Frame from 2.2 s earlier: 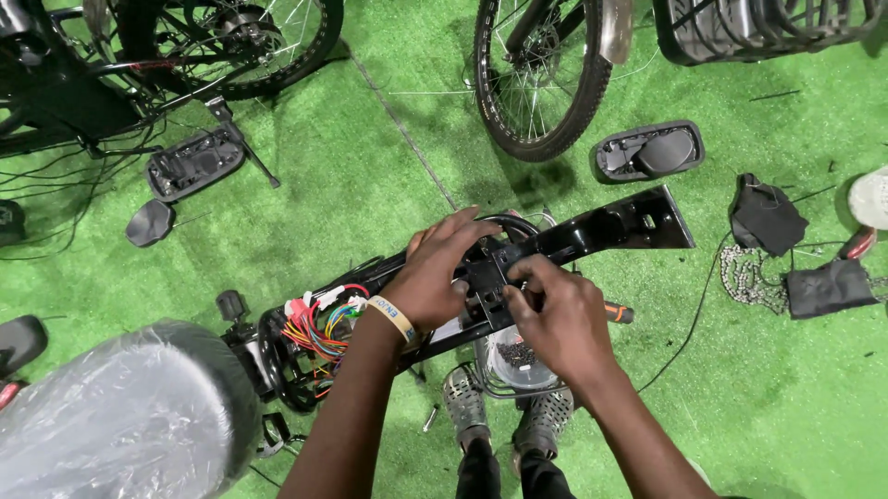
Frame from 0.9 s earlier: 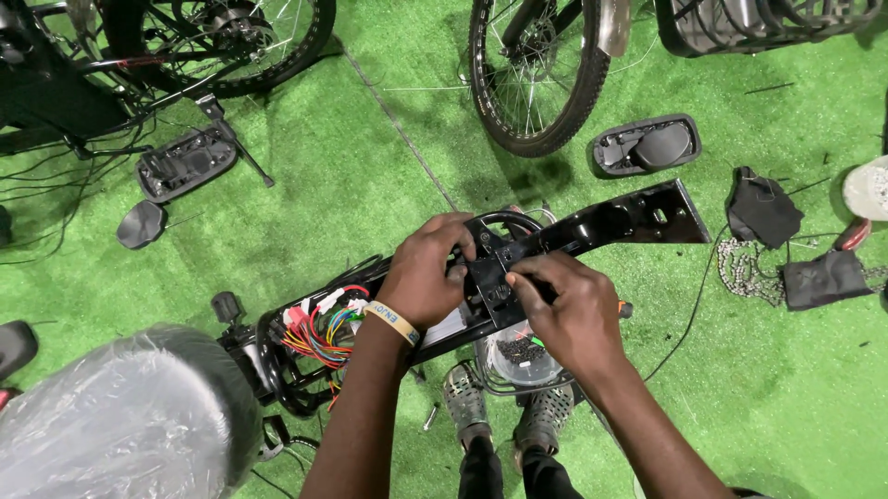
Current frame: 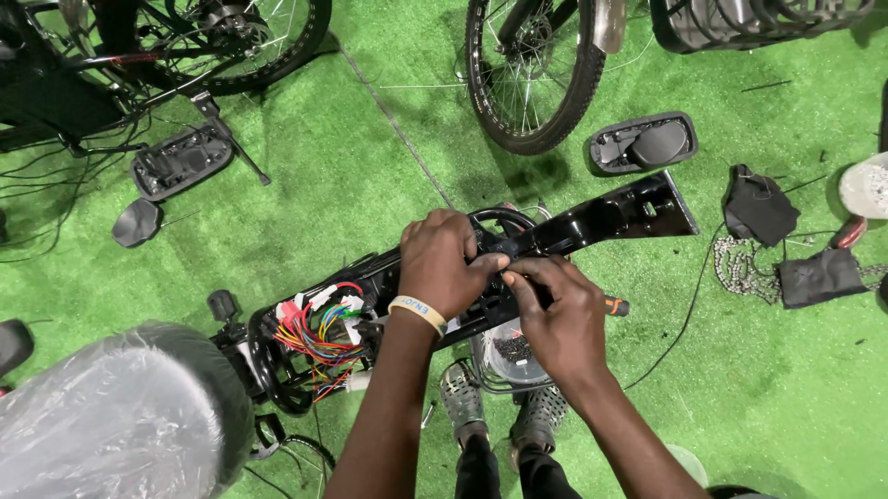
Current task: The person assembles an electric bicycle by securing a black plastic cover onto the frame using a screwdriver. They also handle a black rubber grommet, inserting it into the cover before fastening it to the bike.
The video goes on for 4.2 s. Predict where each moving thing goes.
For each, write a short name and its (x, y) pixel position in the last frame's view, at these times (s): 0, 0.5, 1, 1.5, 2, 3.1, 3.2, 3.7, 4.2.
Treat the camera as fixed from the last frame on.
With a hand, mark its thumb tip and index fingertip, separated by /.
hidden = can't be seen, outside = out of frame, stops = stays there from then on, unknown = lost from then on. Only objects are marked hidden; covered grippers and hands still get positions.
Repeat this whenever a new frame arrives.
left hand: (498, 262)/(469, 253) (504, 261)/(479, 240) (504, 262)/(481, 241) (504, 260)/(484, 243) (505, 262)/(509, 257) (520, 275)/(510, 257) (520, 275)/(508, 257) (520, 268)/(501, 258) (513, 239)/(503, 254)
right hand: (512, 275)/(507, 272) (527, 269)/(526, 262) (510, 270)/(512, 269) (533, 285)/(539, 281) (538, 310)/(540, 295) (509, 277)/(498, 273) stops

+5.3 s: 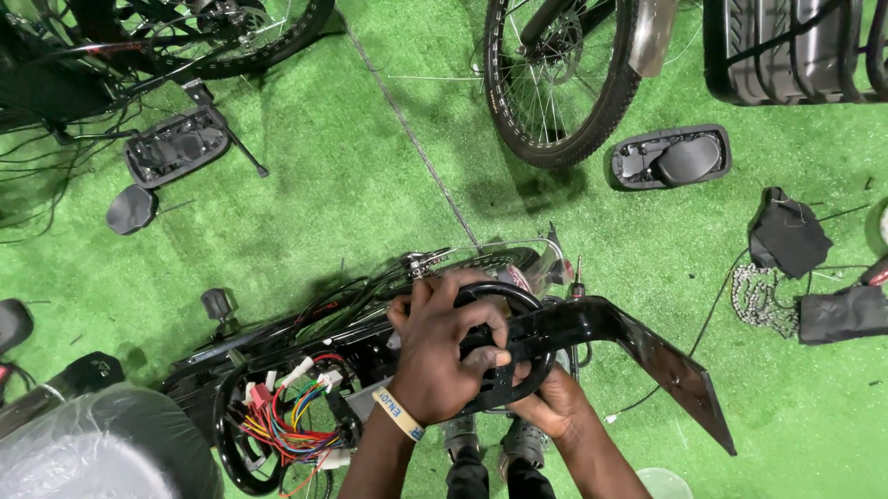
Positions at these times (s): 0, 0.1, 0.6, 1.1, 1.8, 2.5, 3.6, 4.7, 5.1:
left hand: (515, 353)/(499, 348) (514, 352)/(499, 348) (512, 350)/(499, 348) (513, 352)/(501, 347) (512, 352)/(498, 348) (513, 355)/(498, 349) (523, 356)/(504, 349) (515, 366)/(502, 349) (525, 397)/(527, 383)
right hand: (511, 349)/(498, 332) (511, 348)/(498, 331) (511, 350)/(498, 331) (512, 355)/(498, 334) (511, 361)/(495, 337) (513, 368)/(496, 342) (519, 364)/(503, 338) (502, 349)/(493, 335) (566, 376)/(552, 363)

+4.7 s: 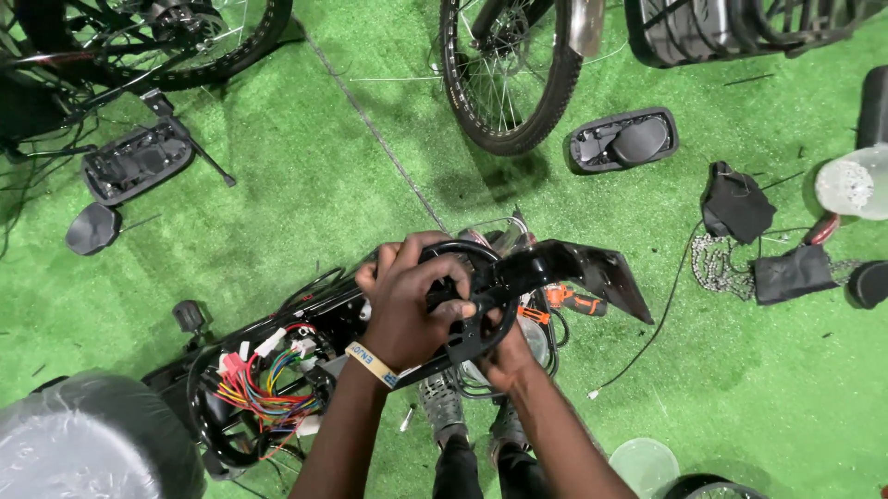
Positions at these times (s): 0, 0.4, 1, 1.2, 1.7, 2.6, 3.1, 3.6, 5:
orange and black screwdriver: (531, 313) (531, 313) (531, 313) (528, 319) (553, 340) outside hidden hidden hidden
left hand: (475, 312)/(461, 296) (480, 328)/(482, 317) (520, 359)/(527, 341) (542, 365)/(555, 351) (535, 387)/(526, 369) outside (534, 416)/(543, 401) (481, 327)/(512, 334) outside/(590, 459)
right hand: (469, 313)/(461, 303) (531, 333)/(519, 325) (516, 342)/(528, 323) (534, 332)/(528, 315) (557, 338)/(556, 335) outside outside outside/(477, 417) outside

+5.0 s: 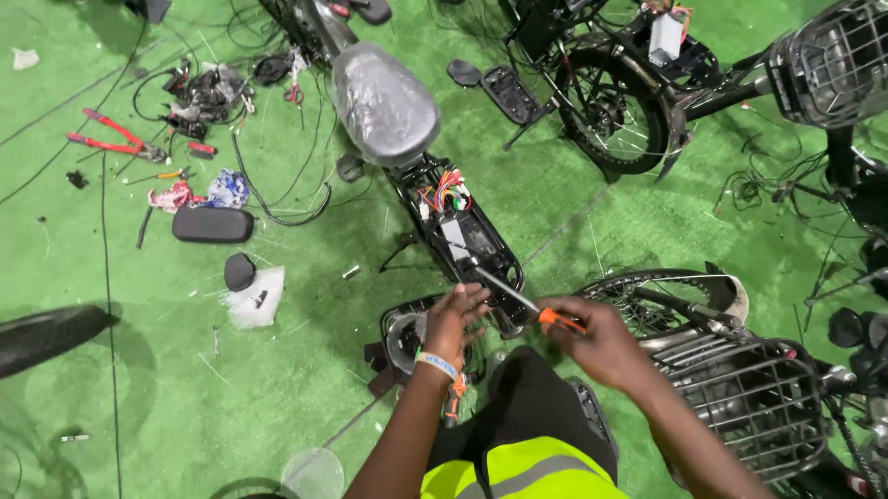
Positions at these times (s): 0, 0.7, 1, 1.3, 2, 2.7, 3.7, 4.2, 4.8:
orange and black screwdriver: (537, 310) (540, 280) (541, 278) (539, 276) (513, 273) (485, 271) (496, 267) hidden hidden
left hand: (469, 289)/(477, 289) (493, 289)/(476, 295) (495, 285)/(470, 297) (496, 285)/(469, 297) (498, 295)/(474, 303) (502, 289)/(482, 298) stops
right hand: (549, 332)/(536, 306) (550, 289)/(538, 281) (550, 286)/(538, 279) (553, 289)/(541, 282) (533, 277)/(524, 274) (480, 272)/(478, 246) (498, 270)/(505, 262) (492, 275)/(506, 270) (521, 265)/(524, 266)

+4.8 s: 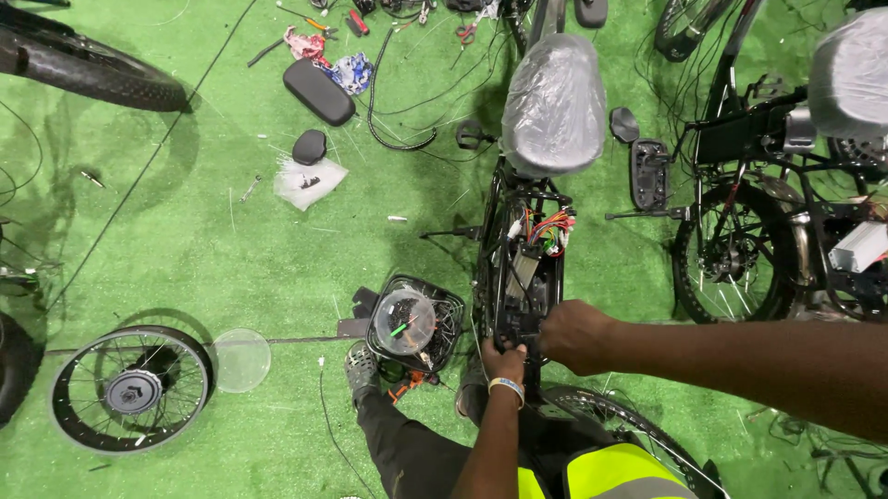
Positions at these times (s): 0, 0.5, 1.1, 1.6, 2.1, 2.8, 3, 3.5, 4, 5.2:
orange and black screwdriver: hidden (538, 334) (541, 339) (543, 342) (552, 325) (584, 340) (583, 342) (581, 342) (557, 326) (565, 332)
right hand: (568, 348)/(570, 351) (536, 331)/(551, 345) (564, 355)/(570, 350) (542, 334)/(553, 349) (558, 326)/(561, 332) (586, 345)/(578, 344) (586, 345)/(578, 346) (586, 347)/(579, 348) (566, 337)/(577, 337) (563, 324)/(566, 340)

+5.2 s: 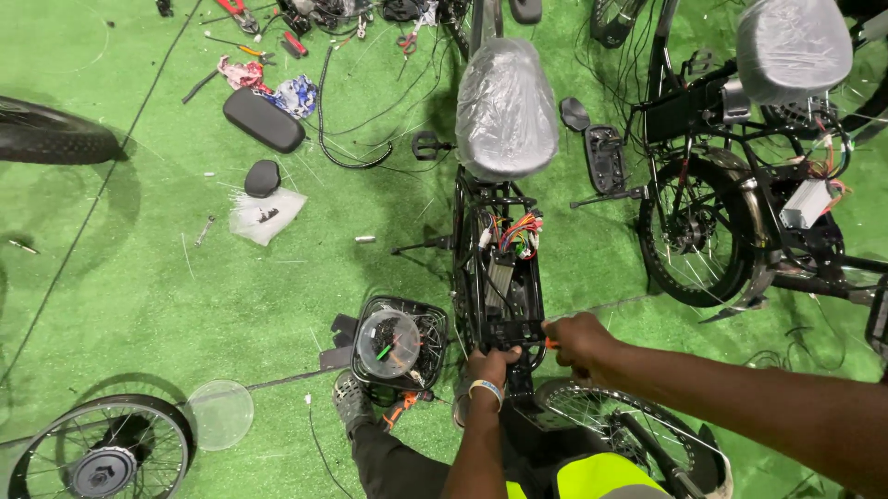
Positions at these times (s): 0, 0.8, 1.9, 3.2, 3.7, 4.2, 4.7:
right hand: (544, 334)/(550, 350) (531, 337)/(557, 357) (529, 346)/(539, 349) (539, 348)/(548, 351) (566, 354)/(555, 341) (560, 350)/(555, 346) (543, 354)/(546, 349)

